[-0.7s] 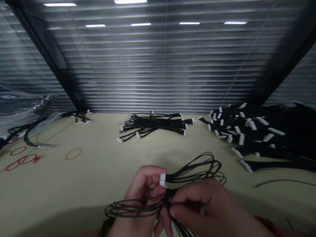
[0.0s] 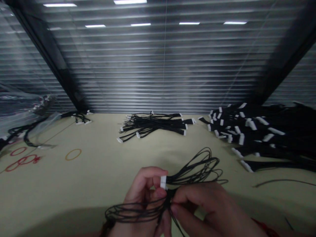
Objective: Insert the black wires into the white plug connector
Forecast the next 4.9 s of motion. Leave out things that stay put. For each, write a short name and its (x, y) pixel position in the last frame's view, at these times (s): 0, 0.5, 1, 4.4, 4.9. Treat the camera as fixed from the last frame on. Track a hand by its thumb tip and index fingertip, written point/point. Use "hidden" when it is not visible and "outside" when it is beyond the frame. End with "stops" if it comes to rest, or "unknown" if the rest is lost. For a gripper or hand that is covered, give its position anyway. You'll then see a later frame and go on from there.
black wire harness with white plug connector: (168, 197) (167, 194) (166, 193) (167, 190) (166, 190)
left hand: (162, 185)/(165, 179) (162, 180)/(165, 177) (163, 179)/(166, 177) (164, 176)/(167, 180) (164, 177)/(168, 181)
right hand: (175, 201)/(171, 215) (186, 202)/(174, 203) (186, 204)/(181, 215) unknown

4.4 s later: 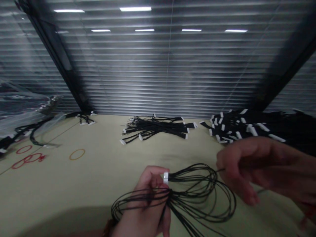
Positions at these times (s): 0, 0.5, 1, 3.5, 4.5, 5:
black wire harness with white plug connector: (169, 192) (169, 191) (172, 199) (170, 196) (171, 199) (173, 201)
left hand: (167, 178)/(170, 182) (167, 178)/(171, 183) (172, 184)/(173, 187) (167, 183)/(169, 186) (169, 187)/(169, 179) (171, 188)/(172, 183)

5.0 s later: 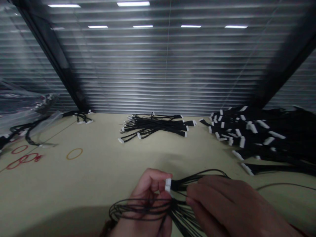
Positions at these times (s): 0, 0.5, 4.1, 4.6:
black wire harness with white plug connector: (172, 201) (169, 196) (156, 172) (162, 184)
left hand: (170, 188)/(170, 182) (170, 182)/(171, 187) (153, 165)/(153, 161) (157, 174)/(165, 175)
right hand: (197, 200)/(195, 217) (199, 202)/(190, 209) unknown

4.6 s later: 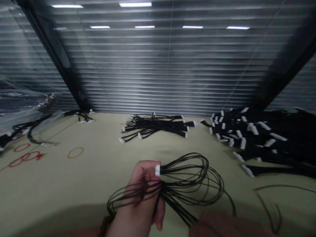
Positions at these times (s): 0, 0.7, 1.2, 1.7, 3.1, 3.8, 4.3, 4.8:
black wire harness with white plug connector: (162, 184) (163, 185) (164, 186) (168, 200) (164, 188) (164, 190) (166, 197) (165, 195)
left hand: (157, 174)/(165, 175) (158, 174)/(164, 175) (157, 174)/(164, 176) (163, 184)/(166, 183) (160, 175)/(169, 178) (159, 178)/(167, 180) (161, 186)/(162, 178) (159, 181)/(161, 174)

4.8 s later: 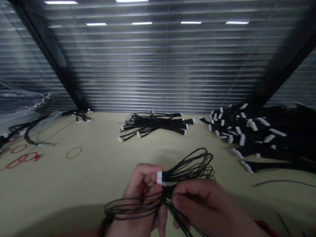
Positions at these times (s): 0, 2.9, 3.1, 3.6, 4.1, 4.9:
black wire harness with white plug connector: (164, 193) (167, 196) (170, 199) (166, 185) stops
right hand: (172, 201)/(171, 221) (201, 198)/(198, 215) (197, 199)/(195, 218) (203, 173)/(198, 165) (184, 205)/(180, 217) (198, 161)/(203, 170)

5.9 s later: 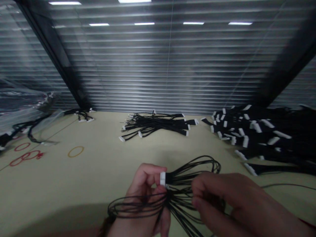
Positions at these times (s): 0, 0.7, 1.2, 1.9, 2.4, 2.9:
black wire harness with white plug connector: (167, 194) (175, 202) (175, 202) (177, 203) (165, 180) (164, 181)
left hand: (167, 178)/(165, 173) (176, 189)/(171, 183) unknown
right hand: (202, 202)/(206, 218) (195, 193)/(184, 201) (196, 195)/(183, 201) (188, 196)/(182, 208) (226, 202)/(216, 211) (185, 206)/(178, 226)

